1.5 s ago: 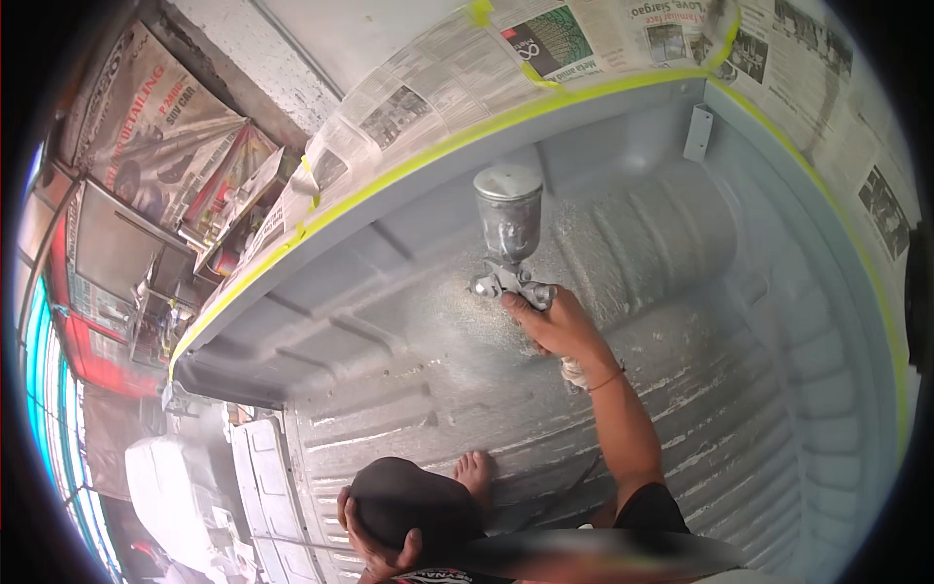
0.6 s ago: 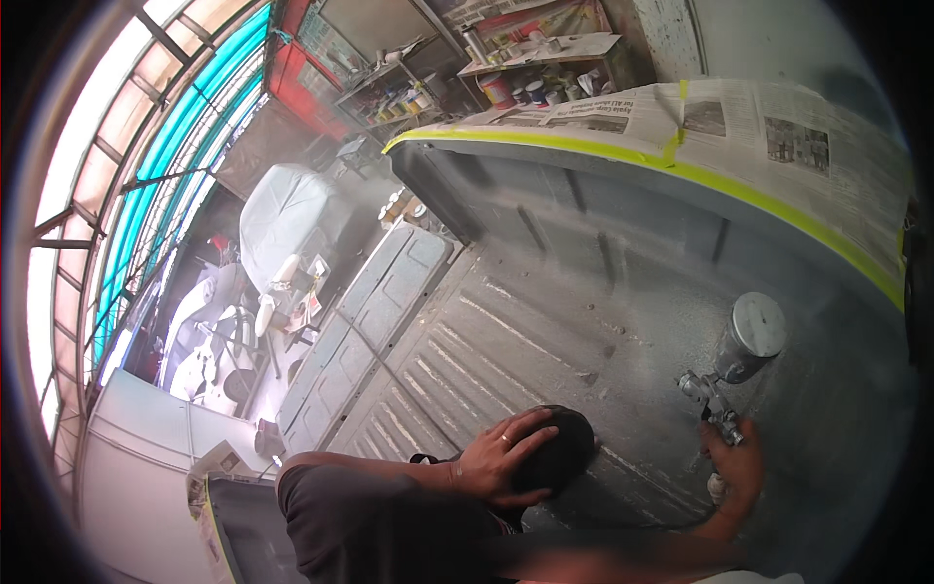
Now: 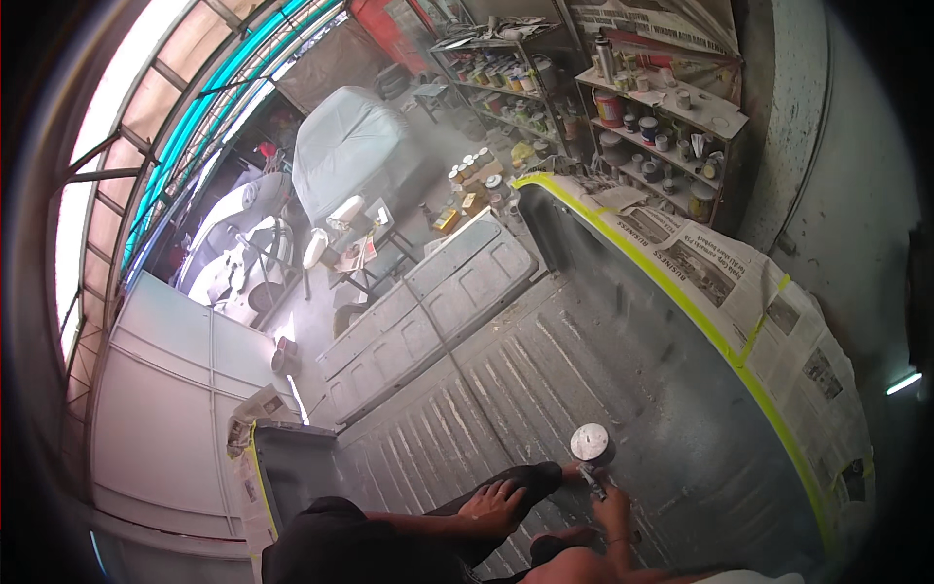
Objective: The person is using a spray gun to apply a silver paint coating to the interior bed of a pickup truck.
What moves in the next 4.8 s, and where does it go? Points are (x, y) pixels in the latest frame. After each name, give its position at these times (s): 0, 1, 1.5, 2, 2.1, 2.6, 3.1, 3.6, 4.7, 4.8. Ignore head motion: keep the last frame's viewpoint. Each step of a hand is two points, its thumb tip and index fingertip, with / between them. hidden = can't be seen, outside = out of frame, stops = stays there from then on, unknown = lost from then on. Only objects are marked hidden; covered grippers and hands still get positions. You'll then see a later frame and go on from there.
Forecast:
metal spray gun with paint cup: (593, 464) (466, 316) (444, 274) (434, 264) (425, 268) (389, 279) (395, 271) (388, 276) (436, 270) (435, 270)
round spray cup lid: (590, 441) (444, 294) (431, 251) (423, 243) (414, 248) (380, 256) (389, 250) (380, 255) (433, 250) (432, 250)
dark air hose: (470, 387) (441, 345) (435, 330) (452, 335) (448, 338) (497, 328) (503, 330) (494, 337) (527, 349) (527, 348)
left hand: (517, 522)/(525, 489) (376, 406)/(377, 416) (349, 333)/(347, 345) (331, 319)/(335, 331) (324, 320)/(329, 333) (316, 328)/(317, 339) (327, 298)/(329, 303) (323, 299)/(324, 302) (409, 311)/(411, 292) (407, 312)/(409, 293)
right hand: (593, 497)/(602, 478) (500, 338)/(501, 333) (471, 290)/(473, 290) (457, 285)/(462, 281) (450, 289)/(455, 284) (413, 297)/(415, 298) (413, 293)/(416, 296) (404, 301)/(407, 302) (443, 293)/(455, 288) (441, 293)/(450, 290)

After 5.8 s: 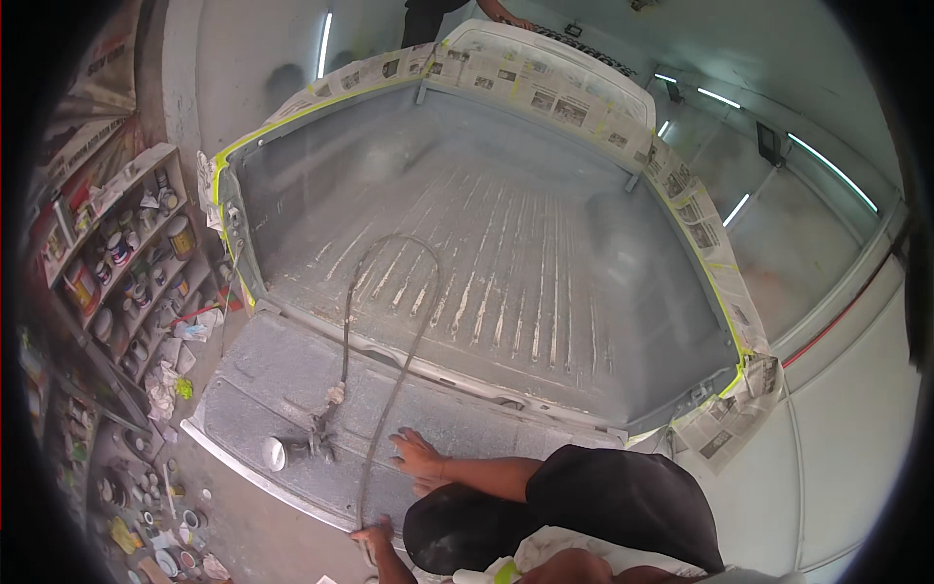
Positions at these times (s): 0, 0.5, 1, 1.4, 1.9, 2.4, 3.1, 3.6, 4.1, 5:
left hand: (377, 514)/(347, 533) outside outside outside outside outside outside outside outside outside
right hand: (389, 458)/(387, 431) (512, 491)/(526, 482) (502, 479)/(510, 468) (491, 495)/(493, 478) (452, 539)/(447, 521) (453, 542)/(443, 516) (446, 538)/(451, 514) (450, 529)/(461, 510) stops

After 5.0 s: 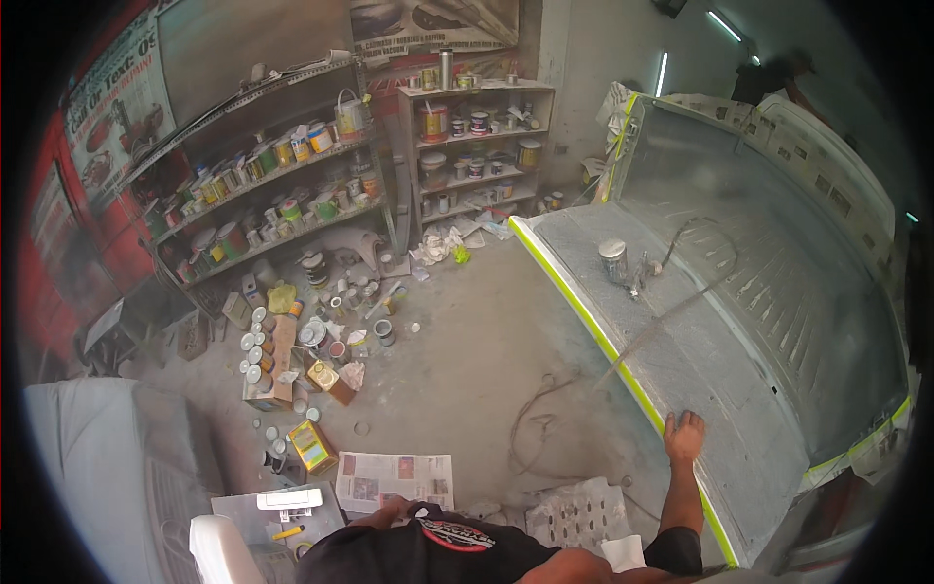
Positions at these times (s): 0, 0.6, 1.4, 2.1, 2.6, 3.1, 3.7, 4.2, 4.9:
metal spray gun with paint cup: (620, 274) (620, 274) (617, 278) (564, 221) (306, 264) (281, 224) (296, 250) (330, 238) (394, 171)
round spray cup lid: (611, 248) (611, 248) (614, 252) (551, 188) (284, 217) (265, 182) (277, 214) (313, 210) (377, 142)
dark air hose: (733, 248) (733, 248) (733, 248) (689, 209) (475, 211) (431, 246) (396, 186) (422, 187) (424, 144)
left hand: (417, 517)/(410, 507) (435, 494)/(423, 504) (627, 288)/(597, 264) (571, 223)/(557, 201) (303, 266)/(269, 251) (284, 223)/(249, 228) (298, 247)/(274, 251) (335, 244)/(324, 247) (394, 170)/(369, 183)
right hand: (675, 418)/(687, 416) (671, 420)/(686, 416) (683, 415)/(691, 427) (685, 382)/(707, 387) (539, 209)/(538, 183) (508, 244)/(515, 244) (422, 241)/(421, 242) (468, 202)/(475, 210) (422, 96)/(428, 91)

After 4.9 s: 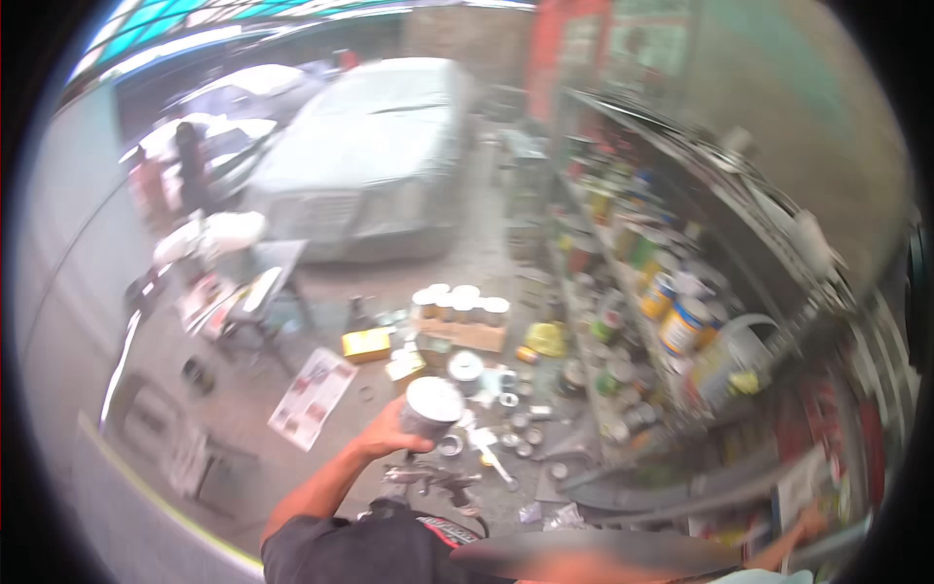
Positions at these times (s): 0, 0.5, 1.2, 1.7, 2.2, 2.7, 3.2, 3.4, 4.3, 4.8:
metal spray gun with paint cup: (425, 445) (358, 460) (349, 469) (426, 490) (408, 471) (351, 406) (318, 414) (297, 397) (336, 408) (372, 441)
round spray cup lid: (433, 399) (367, 414) (339, 427) (427, 449) (429, 440) (365, 372) (318, 376) (300, 362) (385, 434) (405, 466)
dark air hose: (482, 523) (477, 523) (473, 523) (510, 531) (285, 504) (170, 450) (175, 417) (221, 430) (395, 452) (437, 510)
left hand: (426, 447)/(433, 403) (373, 459)/(365, 409) (349, 471)/(352, 429) (429, 492)/(426, 448) (416, 476)/(435, 430) (374, 411)/(366, 364) (335, 407)/(330, 382) (317, 398)/(320, 372) (348, 412)/(343, 394) (380, 443)/(374, 433)

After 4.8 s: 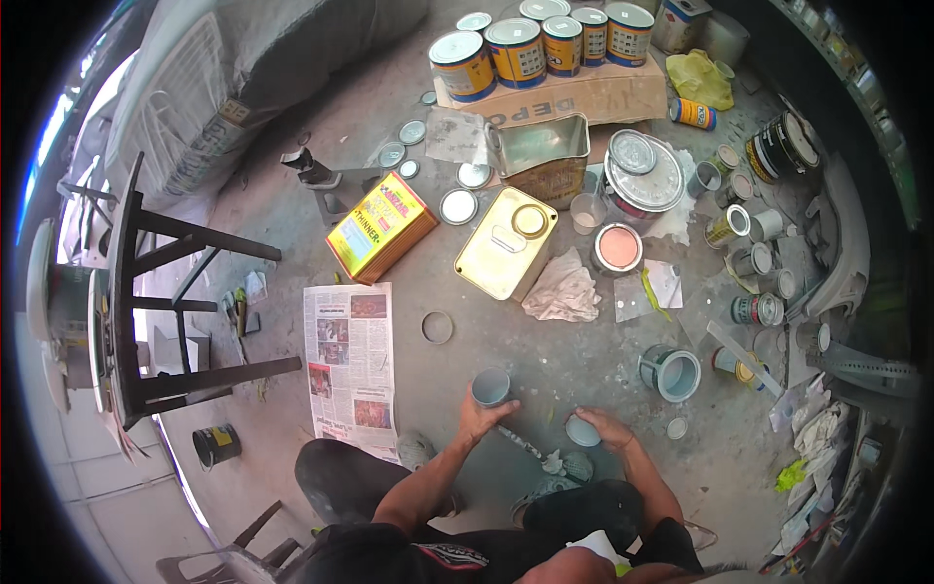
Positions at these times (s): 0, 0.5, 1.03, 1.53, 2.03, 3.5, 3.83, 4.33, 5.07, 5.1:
round spray cup lid: (584, 429) (554, 433) (570, 442) (555, 437) (557, 442) (696, 429) (659, 420) (672, 250) (648, 192) (648, 192)
dark air hose: (700, 533) (711, 529) (723, 525) stops
gold rectangular thinner can: (508, 245) (508, 245) (524, 252) (633, 337) (658, 350) (638, 354) (579, 288) (469, 258) (461, 268) (461, 268)
left hand: (514, 405)/(488, 381) (484, 374)/(418, 362) (504, 277)/(446, 236) (569, 358)/(595, 305) (610, 379)/(666, 364) (599, 375)/(639, 323) (566, 323)/(528, 254) (476, 282)/(410, 266) (436, 392)/(415, 375) (455, 406)/(422, 385)
right hand: (578, 411)/(566, 421) (560, 408)/(544, 415) (577, 422)/(562, 425) (566, 417)/(548, 421) (568, 421)/(551, 424) (703, 415)/(683, 404) (681, 405)/(663, 394) (693, 234)/(680, 224) (702, 327)/(722, 314) (707, 340)/(727, 328)

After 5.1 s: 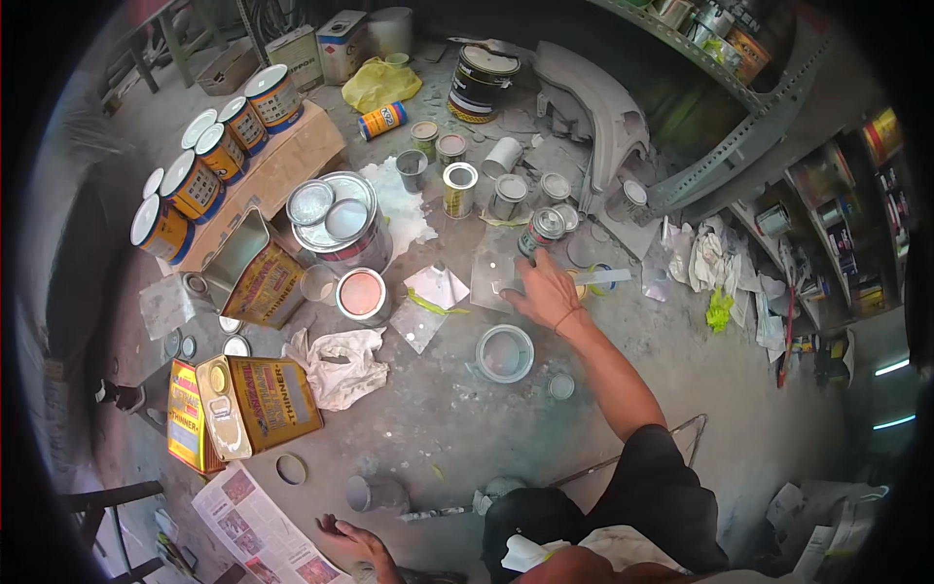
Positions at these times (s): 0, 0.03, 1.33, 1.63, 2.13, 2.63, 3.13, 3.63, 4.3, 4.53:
metal spray gun with paint cup: (391, 501) (391, 501) (371, 449) (360, 428) (354, 423) (358, 432) (354, 434) (353, 433) (356, 429) (359, 428)
dark air hose: (686, 423) (686, 423) (462, 556) hidden hidden hidden hidden hidden hidden hidden
long flat stirring stick: (576, 279) (576, 279) (525, 338) (524, 339) (528, 326) (532, 315) stops
left hand: (337, 514)/(317, 509) (360, 516)/(328, 514) (400, 446)/(361, 404) (380, 426)/(346, 398) (371, 430)/(335, 407) (373, 427)/(338, 402) (373, 451)/(343, 416) (375, 449)/(347, 415) (378, 449)/(351, 416) (377, 446)/(350, 408)
right hand: (506, 292)/(518, 265) (524, 297)/(537, 271) (509, 330)/(510, 325) (505, 340)/(504, 338) (524, 307)/(527, 297) (527, 309)/(529, 304) (512, 331)/(510, 334) (518, 328)/(517, 326) (523, 321)/(529, 315) (514, 323)/(512, 319)

